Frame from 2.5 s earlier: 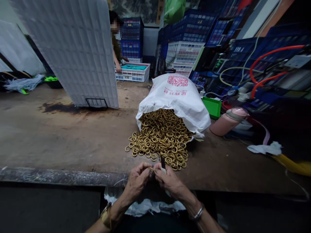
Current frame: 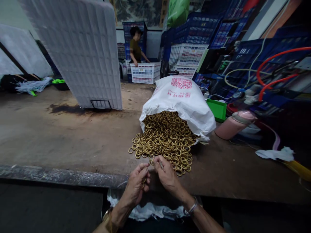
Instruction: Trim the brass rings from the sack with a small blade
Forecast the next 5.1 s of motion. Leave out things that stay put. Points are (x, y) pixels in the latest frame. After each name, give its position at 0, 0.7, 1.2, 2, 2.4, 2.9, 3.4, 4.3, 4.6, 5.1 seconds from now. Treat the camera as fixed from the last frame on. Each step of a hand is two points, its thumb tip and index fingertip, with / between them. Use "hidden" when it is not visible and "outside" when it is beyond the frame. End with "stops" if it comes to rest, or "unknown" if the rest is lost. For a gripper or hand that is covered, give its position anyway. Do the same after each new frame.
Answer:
small dark-bladed knife: (161, 165) (159, 165) (159, 169) (153, 178) (157, 166) (154, 163) (162, 163) (162, 165) (153, 177) (154, 163)
brass ring: (152, 162) (151, 171) (151, 173) (147, 176) (152, 179) hidden hidden hidden hidden hidden
brass ring: hidden hidden hidden hidden hidden hidden (154, 170) (152, 174) (148, 177) (144, 174)
left hand: (147, 167)/(148, 165) (152, 172)/(151, 179) (152, 170)/(150, 179) (151, 171)/(148, 178) (150, 178)/(150, 184) (145, 172)/(147, 173) (150, 173)/(150, 169) (152, 173)/(150, 181) (150, 172)/(147, 178) (143, 171)/(145, 178)
right hand: (155, 162)/(154, 165) (151, 167)/(154, 173) (151, 168)/(152, 174) (160, 182)/(154, 178) (164, 170)/(160, 166) (158, 166)/(159, 161) (156, 167)/(155, 168) (156, 168)/(157, 176) (161, 183)/(153, 178) (159, 168)/(156, 163)

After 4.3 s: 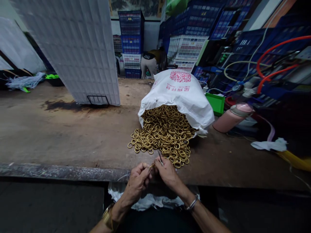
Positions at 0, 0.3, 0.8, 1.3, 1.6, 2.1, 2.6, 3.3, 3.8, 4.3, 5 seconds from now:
small dark-bladed knife: (161, 159) (153, 170) (153, 156) (150, 150) (149, 156) (153, 156) (153, 157) (149, 163) (147, 151) (155, 151) (156, 150)
bunch of brass rings: hidden hidden hidden (136, 176) (134, 173) hidden hidden hidden (132, 176) (130, 170) hidden
brass ring: (152, 167) (147, 170) (143, 167) hidden hidden hidden hidden hidden hidden hidden hidden
brass ring: hidden hidden hidden hidden hidden (144, 164) (145, 165) (142, 167) (137, 167) hidden hidden
brass ring: hidden hidden hidden hidden hidden hidden hidden hidden hidden (147, 151) (145, 158)
left hand: (151, 166)/(149, 173) (150, 165)/(147, 171) (143, 164)/(144, 172) (138, 164)/(141, 164) (139, 160)/(138, 163) (145, 164)/(144, 170) (144, 164)/(144, 169) (143, 167)/(142, 174) (135, 163)/(138, 164) (134, 157)/(134, 162) (144, 157)/(144, 161)
right hand: (155, 161)/(156, 169) (160, 175)/(153, 171) (159, 161)/(155, 157) (151, 153)/(153, 151) (154, 160)/(150, 156) (147, 159)/(148, 164) (149, 159)/(149, 164) (157, 169)/(151, 164) (153, 153)/(149, 148) (149, 151)/(149, 154) (147, 153)/(151, 159)

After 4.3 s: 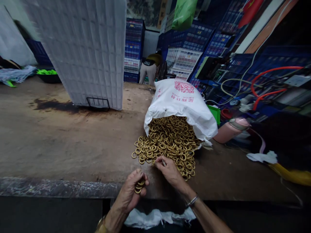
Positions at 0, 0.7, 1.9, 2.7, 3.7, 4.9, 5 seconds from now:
small dark-bladed knife: (163, 162) (165, 163) (161, 177) (165, 170) (166, 171) (159, 169) (157, 164)
bunch of brass rings: (139, 186) hidden hidden (155, 192) hidden (152, 198) (149, 194)
brass ring: (154, 162) (154, 171) (158, 179) hidden hidden hidden hidden
brass ring: hidden hidden hidden (158, 177) (158, 183) (157, 183) (154, 182)
left hand: (144, 171)/(143, 176) (153, 170)/(153, 174) (163, 176)/(159, 181) (157, 174)/(157, 181) (157, 177)/(157, 182) (156, 181)/(154, 186) (152, 178)/(152, 183)
right hand: (156, 162)/(156, 165) (156, 166)/(159, 172) (169, 184)/(161, 178) (157, 173)/(158, 183) (159, 173)/(160, 178) (168, 175)/(161, 169) (166, 170)/(160, 161)

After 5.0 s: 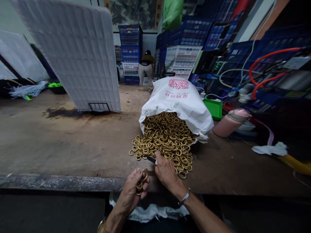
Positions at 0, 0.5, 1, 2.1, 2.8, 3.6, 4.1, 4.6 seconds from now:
small dark-bladed knife: (152, 160) (151, 157) (160, 165) (158, 174) (172, 172) (169, 170) (174, 170) (170, 174)
bunch of brass rings: (140, 186) (137, 182) hidden hidden (140, 212) hidden hidden hidden
brass ring: hidden hidden (151, 169) (154, 174) (148, 200) hidden hidden hidden
left hand: (142, 171)/(144, 176) (139, 168)/(142, 169) (147, 166)/(148, 166) (153, 170)/(152, 178) (149, 196)/(148, 203) unknown
right hand: (160, 165)/(155, 157) (158, 158)/(154, 156) (154, 167)/(154, 173) (160, 178)/(156, 177) (173, 176)/(168, 172) (175, 177)/(168, 170) (166, 171)/(165, 175) (163, 173)/(165, 179)

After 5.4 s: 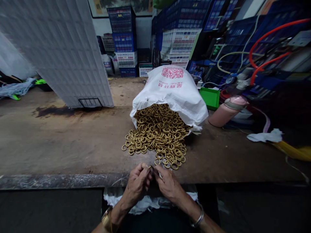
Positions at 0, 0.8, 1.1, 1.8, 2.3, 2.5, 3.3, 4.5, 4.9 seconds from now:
small dark-bladed knife: (156, 172) (158, 164) (155, 161) (151, 169) (156, 162) (154, 163) (148, 171) (153, 157) (153, 158)
brass ring: (150, 169) (141, 173) (137, 174) hidden hidden hidden hidden hidden hidden
left hand: (149, 167)/(147, 173) (141, 171)/(143, 176) (137, 169)/(139, 168) (145, 169)/(143, 176) (145, 168)/(145, 175) (146, 169)/(145, 175) (141, 167)/(141, 174) (137, 168)/(139, 165) (139, 166)/(139, 166)
right hand: (156, 174)/(154, 177) (163, 169)/(160, 162) (161, 166)/(160, 161) (148, 170)/(148, 171) (148, 165)/(149, 169) (147, 167)/(149, 170) (154, 178)/(147, 174) (161, 159)/(157, 158) (159, 160)/(155, 158)

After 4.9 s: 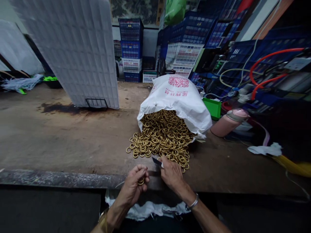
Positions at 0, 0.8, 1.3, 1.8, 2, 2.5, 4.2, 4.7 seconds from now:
small dark-bladed knife: (157, 162) (160, 161) (159, 167) (158, 168) (158, 167) (150, 172) (159, 158) (160, 157)
brass ring: hidden (151, 169) (149, 170) (149, 171) (148, 168) (144, 171) hidden hidden
left hand: (146, 169)/(145, 169) (150, 169)/(150, 172) (149, 167)/(148, 174) (148, 169)/(148, 178) (146, 167)/(147, 175) (146, 168)/(144, 174) (145, 157)/(144, 155) (151, 161)/(151, 168)
right hand: (163, 165)/(159, 163) (153, 164)/(155, 170) (151, 165)/(154, 171) (151, 165)/(152, 171) (154, 165)/(151, 168) (158, 176)/(150, 172) (152, 156)/(151, 159) (152, 156)/(154, 166)

